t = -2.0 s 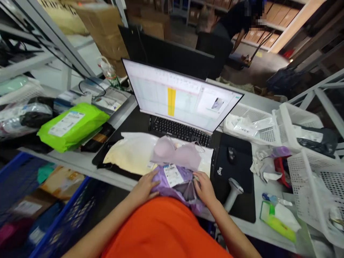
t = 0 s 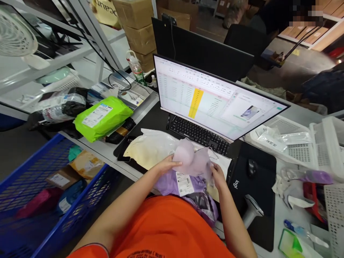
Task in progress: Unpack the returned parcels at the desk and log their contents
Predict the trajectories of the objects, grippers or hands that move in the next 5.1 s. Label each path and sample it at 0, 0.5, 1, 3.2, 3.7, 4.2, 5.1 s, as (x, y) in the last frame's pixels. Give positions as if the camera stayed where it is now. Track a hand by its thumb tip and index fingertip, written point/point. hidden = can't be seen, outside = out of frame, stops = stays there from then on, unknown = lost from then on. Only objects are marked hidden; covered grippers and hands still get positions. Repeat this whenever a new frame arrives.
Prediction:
pale lilac bra: (192, 161) (215, 193) (218, 197) hidden (219, 193) (193, 193) (159, 193)
frosted white zip bag with black lettering: (218, 163) (218, 163) (218, 163) (196, 153) (206, 178) (168, 170) (183, 175)
left hand: (184, 164)/(184, 157) (204, 193)/(199, 187) (204, 189)/(205, 171) (171, 155)/(178, 147) (169, 192)/(177, 176) (151, 206)/(172, 183) (143, 183)/(163, 169)

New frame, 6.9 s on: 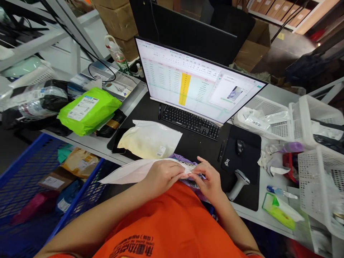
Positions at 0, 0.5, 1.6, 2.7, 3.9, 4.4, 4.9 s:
purple plastic mailer bag: (188, 172) (188, 172) (182, 171) hidden hidden hidden outside
frosted white zip bag with black lettering: (145, 171) (171, 155) (154, 149) (41, 227) outside outside outside
frosted zip bag with pale yellow garment: (149, 140) (149, 140) (150, 151) (50, 225) hidden hidden hidden
left hand: (185, 173)/(187, 175) (137, 146)/(136, 149) (156, 131)/(154, 124) outside/(9, 240) outside outside outside
right hand: (190, 174)/(190, 175) (211, 153)/(216, 155) (192, 178)/(201, 169) unknown

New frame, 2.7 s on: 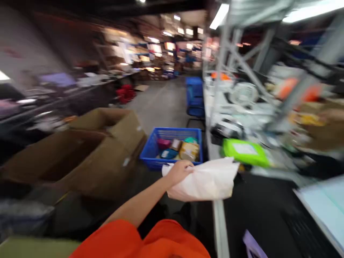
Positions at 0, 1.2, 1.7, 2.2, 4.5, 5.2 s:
purple plastic mailer bag: hidden hidden hidden (174, 142) (105, 137) (95, 127)
frosted white zip bag with black lettering: (202, 180) (121, 182) (149, 164) (137, 169) (95, 159) (89, 145)
frosted zip bag with pale yellow garment: (203, 184) hidden hidden hidden (79, 184) hidden
left hand: (192, 171)/(194, 170) (111, 183)/(116, 179) (143, 166)/(148, 162) (132, 171)/(134, 170) (96, 160)/(96, 161) (93, 142)/(96, 143)

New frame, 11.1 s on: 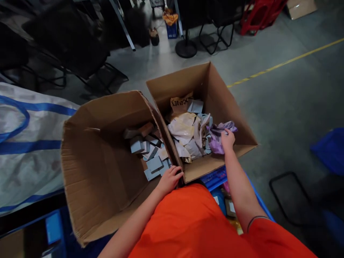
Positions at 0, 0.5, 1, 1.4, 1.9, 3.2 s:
purple plastic mailer bag: (221, 136) (270, 109) (269, 137) outside hidden outside
left hand: (177, 177)/(183, 174) (177, 180)/(183, 174) (167, 177)/(169, 172) (155, 205)/(160, 202) unknown
right hand: (223, 132)/(224, 129) (231, 112)/(250, 101) (252, 149)/(281, 143) outside unknown

